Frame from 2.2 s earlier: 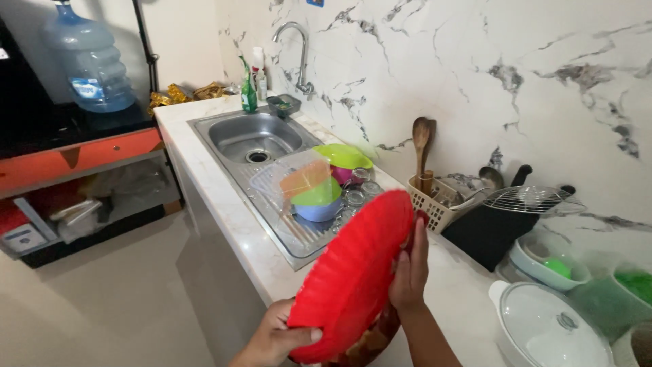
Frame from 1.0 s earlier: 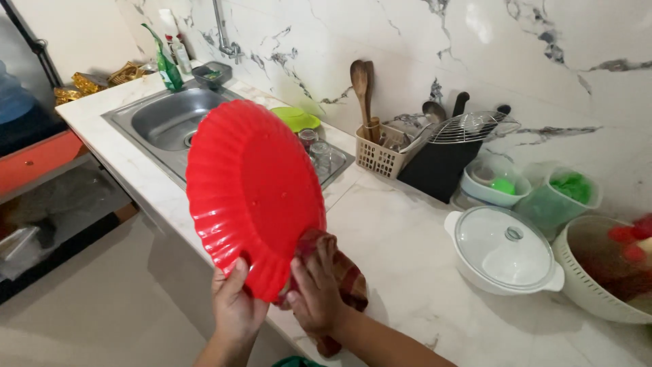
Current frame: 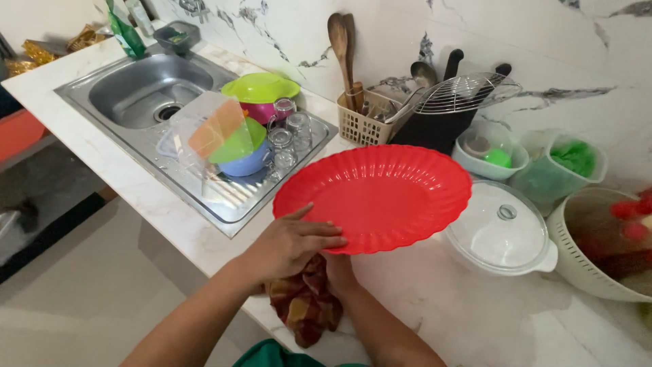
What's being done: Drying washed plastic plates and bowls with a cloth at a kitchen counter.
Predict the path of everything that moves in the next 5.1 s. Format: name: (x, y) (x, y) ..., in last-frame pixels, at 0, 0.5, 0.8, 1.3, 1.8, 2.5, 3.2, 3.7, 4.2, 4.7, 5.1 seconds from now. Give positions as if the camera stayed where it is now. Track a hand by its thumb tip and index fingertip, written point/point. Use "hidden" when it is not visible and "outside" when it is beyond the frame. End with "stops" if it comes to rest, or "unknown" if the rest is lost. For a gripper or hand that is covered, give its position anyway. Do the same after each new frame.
red scalloped oval platter: (373, 199) (358, 184) (377, 188) (408, 193) stops
red and tan checked cloth: (304, 301) (301, 293) (306, 292) (311, 287) (327, 279) (356, 270) (360, 275) (356, 273) (364, 249) (319, 282) (329, 289)
lime green round plate: (261, 88) (261, 88) (261, 88) (261, 88) (261, 88) (261, 88) (249, 73) (240, 51) outside (275, 160) (244, 204)
left hand: (310, 253)/(340, 240) (318, 219)/(337, 214) (326, 208)/(343, 209) (317, 198)/(342, 177) (268, 123)/(273, 103) (280, 106)/(288, 87) (267, 118)/(294, 89) (253, 72)/(274, 58) (173, 26)/(190, 24) (243, 195)/(263, 189) (227, 263)/(244, 244)
right hand: (323, 240)/(317, 231) (313, 246)/(303, 231) (315, 243)/(303, 230) (324, 242)/(312, 228) (344, 235)/(340, 220) (360, 249)/(362, 239) (365, 267)/(370, 257) (361, 265)/(366, 254) (390, 226)/(393, 217) (273, 235)/(271, 200) (264, 292)/(263, 225)

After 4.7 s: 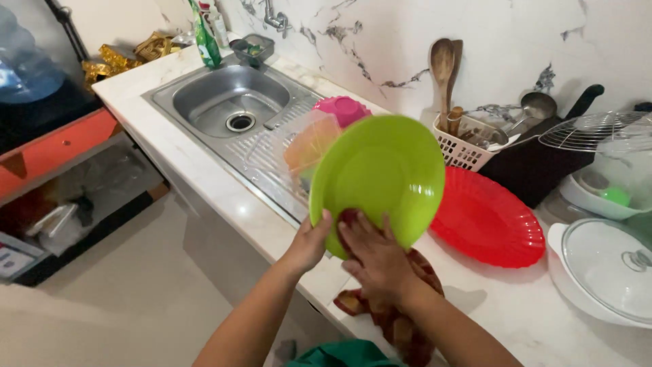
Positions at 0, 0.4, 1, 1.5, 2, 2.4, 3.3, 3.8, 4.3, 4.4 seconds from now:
red and tan checked cloth: (399, 306) (414, 316) (427, 317) (437, 330) (422, 336) (423, 344) (421, 342) (420, 326) (426, 329) (428, 329)
lime green round plate: (377, 183) (349, 225) (405, 305) (407, 293) (381, 282) (356, 278) (360, 260) (402, 283) (407, 285) (408, 283)
left hand: (324, 209)/(339, 204) (312, 277)/(321, 258) (360, 339)/(359, 300) (360, 337)/(359, 306) (329, 322)/(331, 292) (300, 327)/(307, 293) (330, 313)/(333, 299) (355, 333)/(359, 318) (360, 329)/(363, 314) (361, 330)/(363, 318)
right hand: (353, 253)/(352, 217) (348, 311)/(348, 242) (382, 264)/(395, 225) (398, 259)/(407, 221) (408, 286)/(400, 260) (398, 317)/(392, 303) (400, 309)/(388, 288) (368, 299)/(370, 265) (366, 291)/(371, 253) (368, 282)/(372, 244)

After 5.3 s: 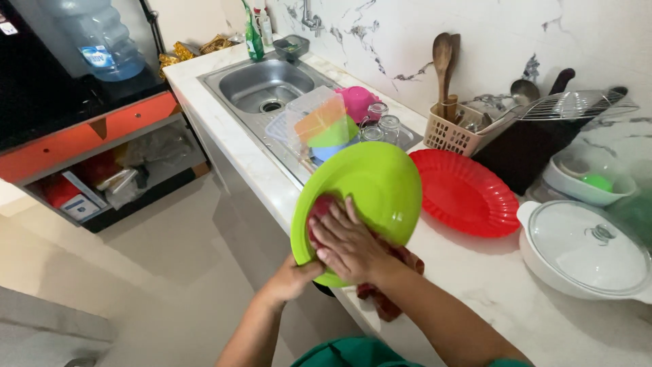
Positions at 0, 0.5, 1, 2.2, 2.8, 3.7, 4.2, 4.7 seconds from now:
red and tan checked cloth: (382, 270) (382, 273) (374, 280) (373, 289) (373, 276) (378, 263) (375, 258) (371, 275)
lime green round plate: (357, 212) (316, 188) (370, 229) (324, 188) (340, 182) (360, 200) (370, 198) (312, 170)
left hand: (319, 266)/(324, 256) (304, 255)/(306, 244) (334, 277)/(341, 264) (283, 238)/(316, 223) (283, 235)/(325, 215) (334, 263)/(336, 249) (338, 261)/(343, 250) (306, 240)/(305, 239)
right hand: (323, 245)/(315, 214) (348, 225)/(361, 193) (332, 230)/(327, 208) (339, 267)/(320, 228) (333, 224)/(330, 192) (332, 196)/(331, 164) (332, 198)/(330, 162) (361, 203)/(378, 173)

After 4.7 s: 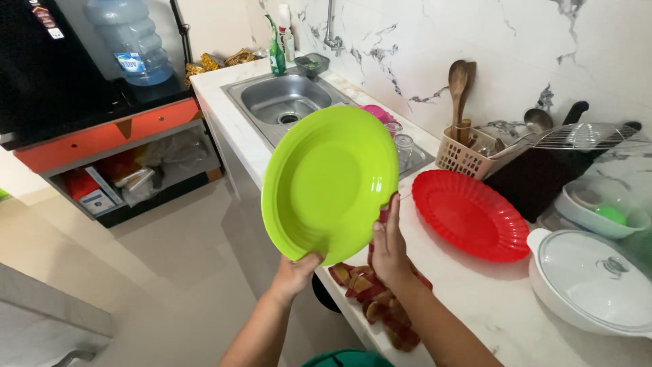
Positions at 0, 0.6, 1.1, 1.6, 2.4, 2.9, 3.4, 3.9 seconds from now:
red and tan checked cloth: (382, 296) (385, 295) (392, 299) (405, 272) (384, 283) (386, 287) (403, 287) (405, 279)
lime green round plate: (330, 186) (323, 190) (384, 183) (331, 203) (359, 228) (347, 256) (376, 218) (372, 231)
left hand: (318, 255)/(318, 253) (319, 253)/(319, 239) (283, 219)/(305, 201) (268, 223)/(292, 212) (314, 239)/(332, 248) (328, 239)/(335, 240) (308, 210)/(312, 227) (369, 216)/(350, 214)
right hand: (378, 223)/(397, 195) (343, 255)/(343, 216) (427, 225)/(426, 205) (466, 219)/(439, 203) (374, 201)/(386, 170) (355, 231)/(361, 211) (430, 197)/(432, 189) (396, 206)/(404, 194)

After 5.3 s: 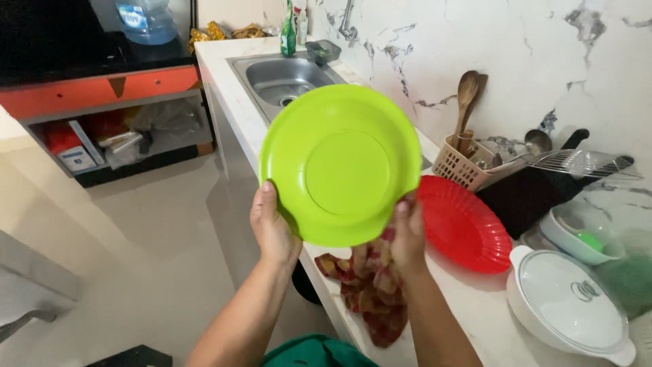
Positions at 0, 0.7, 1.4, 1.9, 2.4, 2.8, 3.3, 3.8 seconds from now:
red and tan checked cloth: (375, 285) (379, 279) (376, 290) (386, 289) (409, 246) (387, 294) (389, 302) (394, 289)
lime green round plate: (340, 165) (363, 208) (315, 190) (312, 194) (316, 204) (372, 234) (367, 236) (356, 224)
left hand: (264, 186)/(282, 178) (328, 222)/(343, 231) (264, 203)/(287, 204) (256, 212)/(282, 203) (262, 219)/(288, 210) (331, 240)/(353, 242) (321, 244)/(341, 250) (301, 229)/(326, 226)
right hand: (398, 206)/(393, 200) (394, 202)/(390, 179) (405, 240)/(405, 229) (410, 295)/(414, 288) (458, 240)/(459, 230) (372, 229)/(378, 201) (372, 246)/(372, 226) (356, 288)/(362, 246)

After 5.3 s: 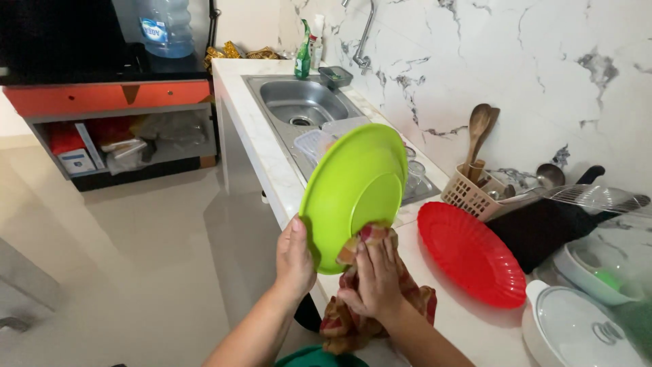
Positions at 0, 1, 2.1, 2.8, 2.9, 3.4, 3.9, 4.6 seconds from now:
red and tan checked cloth: (372, 301) (370, 291) (377, 273) (378, 275) (376, 277) (383, 294) (391, 301) (377, 290)
lime green round plate: (352, 198) (344, 181) (351, 201) (349, 190) (342, 179) (356, 218) (336, 225) (336, 234)
left hand: (293, 222)/(321, 212) (277, 201)/(313, 188) (286, 220)/(311, 214) (277, 209)/(299, 198) (268, 206)/(293, 188) (289, 232)/(322, 215) (289, 261)/(299, 248) (299, 291)/(309, 277)
right hand: (351, 281)/(372, 240) (367, 254)/(396, 226) (378, 218)/(406, 185) (411, 209)/(403, 207) (407, 212)/(398, 213) (375, 255)/(377, 251) (411, 268)/(406, 260) (358, 228)/(373, 202)

